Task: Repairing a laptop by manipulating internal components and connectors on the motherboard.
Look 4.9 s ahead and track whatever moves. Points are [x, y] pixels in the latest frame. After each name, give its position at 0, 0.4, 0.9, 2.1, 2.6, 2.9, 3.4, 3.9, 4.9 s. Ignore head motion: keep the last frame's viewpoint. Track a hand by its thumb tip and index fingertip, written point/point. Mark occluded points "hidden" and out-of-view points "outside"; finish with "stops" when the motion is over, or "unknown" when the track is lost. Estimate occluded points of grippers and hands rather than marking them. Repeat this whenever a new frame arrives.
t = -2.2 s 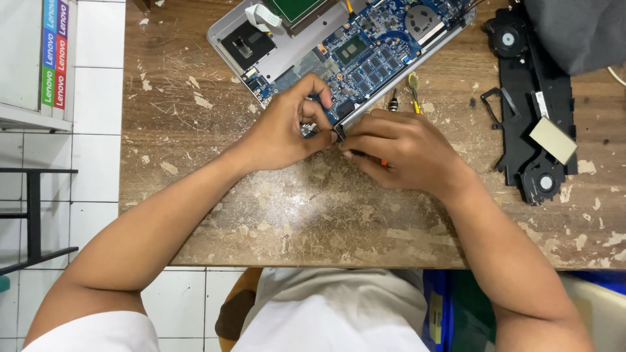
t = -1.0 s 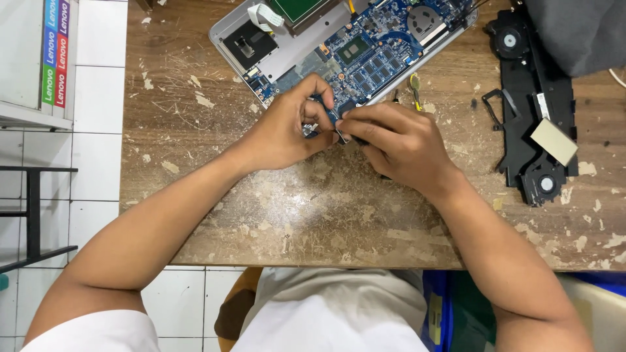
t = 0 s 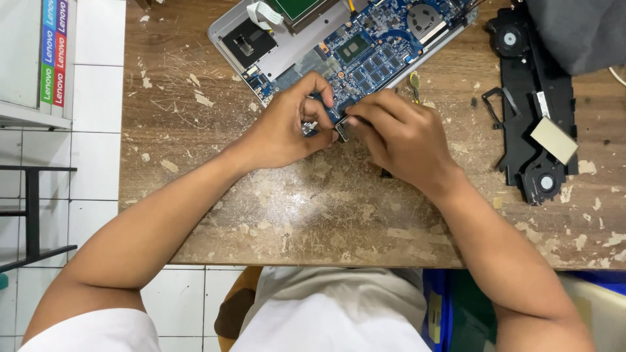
right hand: [357, 120]/[353, 120] [355, 126]/[348, 125] [349, 147]/[344, 145] [350, 146]/[348, 145] [351, 138]/[342, 137] [347, 152]/[344, 147] [343, 139]/[335, 135] [351, 133]/[339, 129] [345, 138]/[338, 140]

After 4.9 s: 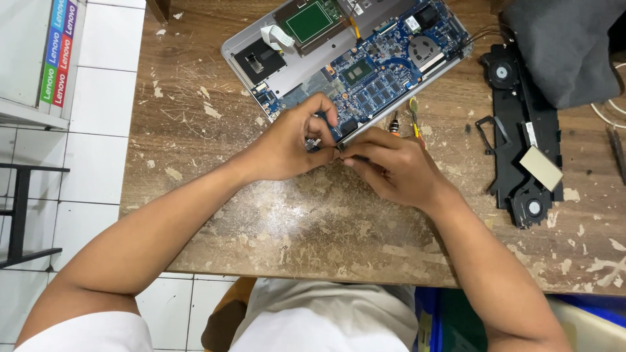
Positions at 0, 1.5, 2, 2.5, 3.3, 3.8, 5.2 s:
right hand: [347, 157]/[341, 159] [360, 155]/[334, 156] [350, 168]/[339, 167] [363, 141]/[353, 136] [343, 155]/[341, 154] [345, 166]/[342, 164] [352, 155]/[347, 155]

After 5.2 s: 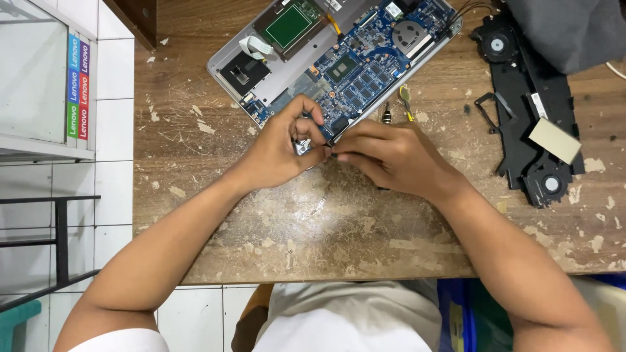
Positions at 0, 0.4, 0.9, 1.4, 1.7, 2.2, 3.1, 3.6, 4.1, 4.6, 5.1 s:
right hand: [339, 153]/[335, 154] [335, 153]/[332, 151] [341, 157]/[338, 155] [346, 152]/[340, 151] [343, 155]/[339, 152] [339, 147]/[330, 143] [336, 151]/[324, 149] [337, 164]/[329, 165] [339, 168]/[336, 168] stops

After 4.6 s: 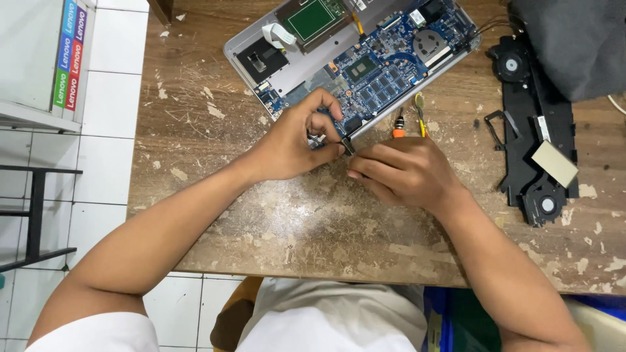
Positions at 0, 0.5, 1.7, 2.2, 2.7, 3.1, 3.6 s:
black cable with metal connector: [347, 146] [346, 145] [331, 150] [331, 150] [331, 150] [331, 150] [340, 146]
right hand: [355, 169]/[351, 170] [353, 165]/[352, 166] [354, 154]/[351, 152] [358, 156]/[356, 152] [360, 157]/[356, 154] [372, 130]/[365, 124] [365, 134]/[359, 124]

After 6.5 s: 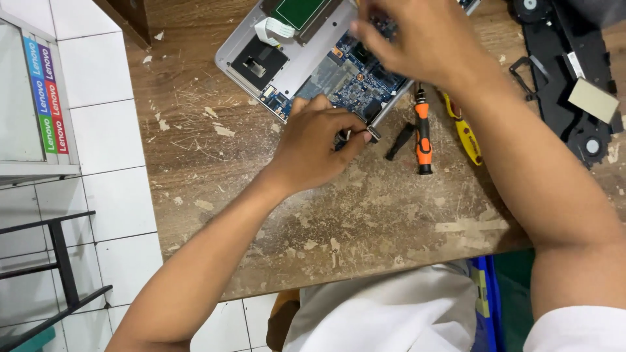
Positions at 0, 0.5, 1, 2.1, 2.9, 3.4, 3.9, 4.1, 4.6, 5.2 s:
small black plastic pry tool: [399, 142] [403, 140] [417, 125] hidden hidden hidden hidden hidden hidden hidden
left hand: [371, 135]/[371, 135] [371, 144]/[370, 136] [367, 144]/[366, 136] [359, 142]/[357, 140] stops
right hand: [356, 30]/[367, 29] [403, 150]/[399, 141] [405, 132]/[397, 132] [376, 137]/[376, 134] [379, 131]/[385, 134] [377, 134]/[370, 131] [379, 127]/[378, 130] [382, 129]/[373, 128] [377, 132]/[368, 131] [387, 121]/[381, 126]

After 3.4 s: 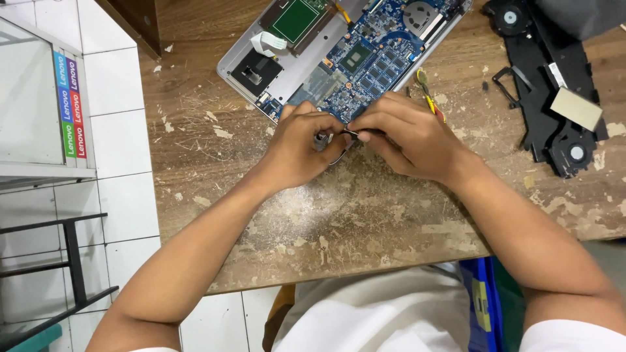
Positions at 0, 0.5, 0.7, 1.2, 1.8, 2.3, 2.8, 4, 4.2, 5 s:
right hand: [355, 134]/[349, 131] [360, 129]/[361, 132] [360, 130]/[354, 130] [354, 132]/[348, 132] [367, 123]/[363, 129] [363, 130]/[363, 134] [363, 125]/[361, 134] [366, 130]/[360, 132] [364, 132]/[365, 137] [372, 111]/[360, 124]

